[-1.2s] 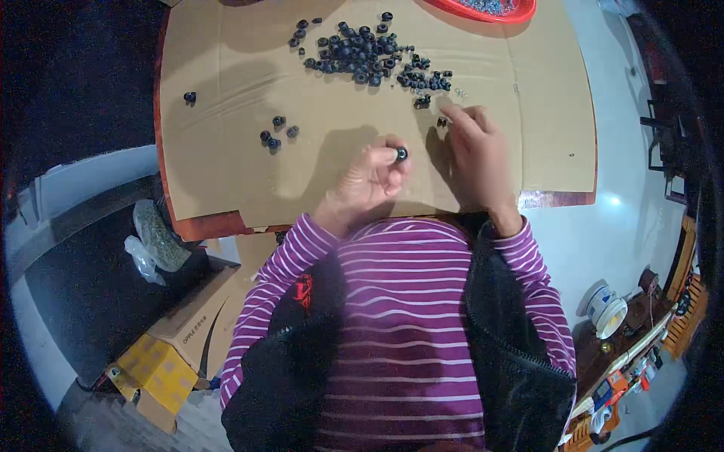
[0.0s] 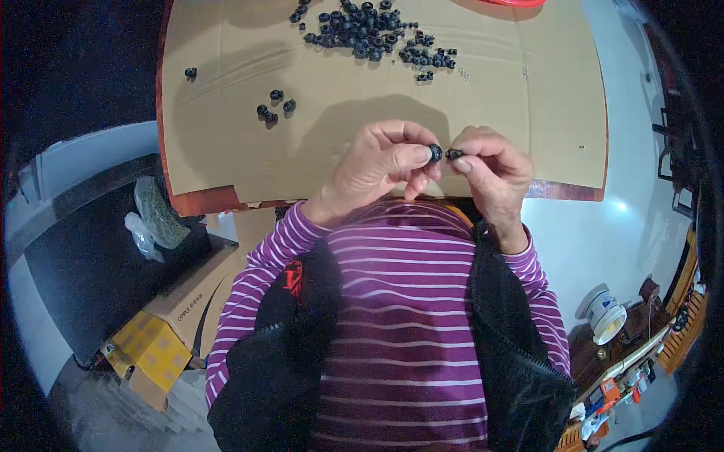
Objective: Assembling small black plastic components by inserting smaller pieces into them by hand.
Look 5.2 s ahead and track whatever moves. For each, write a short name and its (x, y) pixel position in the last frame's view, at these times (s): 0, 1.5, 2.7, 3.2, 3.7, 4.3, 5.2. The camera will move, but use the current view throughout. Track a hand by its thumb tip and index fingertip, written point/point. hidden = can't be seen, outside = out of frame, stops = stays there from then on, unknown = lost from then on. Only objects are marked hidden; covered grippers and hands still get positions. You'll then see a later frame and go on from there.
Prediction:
round black plastic cap: (434, 153) (431, 181) (431, 174) (433, 191) (415, 257) (416, 159) (298, 109)
small black plastic insert: (454, 154) (440, 185) (434, 180) (442, 197) hidden hidden hidden
left hand: (422, 149)/(434, 146) (421, 179)/(429, 177) (411, 168)/(422, 172) (422, 184)/(423, 189) (406, 259)/(408, 252) (399, 156)/(410, 158) (296, 116)/(289, 111)
right hand: (457, 163)/(459, 149) (438, 197)/(448, 179) (430, 185)/(431, 159) (448, 203)/(432, 169) (420, 267)/(419, 251) (422, 180)/(419, 149) (437, 86)/(438, 70)

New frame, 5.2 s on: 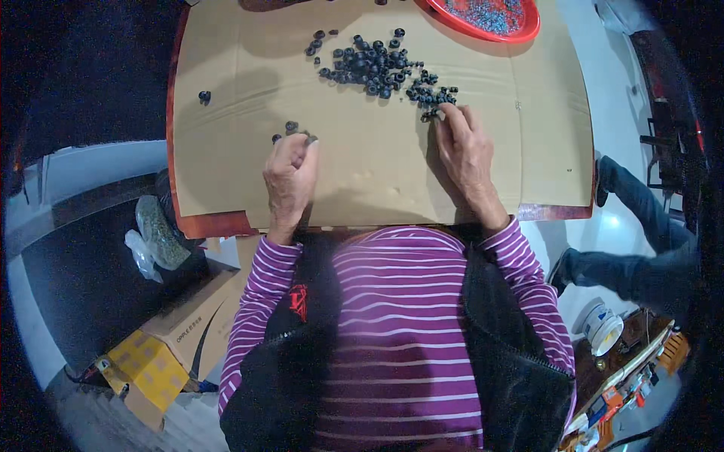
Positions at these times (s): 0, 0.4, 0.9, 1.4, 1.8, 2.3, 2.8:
round black plastic cap: (385, 93) (385, 93) (398, 113) (413, 136) (426, 159) (431, 166) (429, 169)
left hand: (310, 146)/(304, 141) (372, 118)/(365, 102) (385, 104)/(382, 95) (398, 138)/(406, 124) (410, 159)/(418, 142) (414, 165)/(422, 150) (415, 165)/(426, 152)
right hand: (442, 122)/(444, 107) (443, 126)/(441, 115) (474, 128)/(478, 117) (472, 141)/(475, 135) (459, 170)/(456, 158) (459, 176)/(459, 164) (456, 178)/(455, 169)

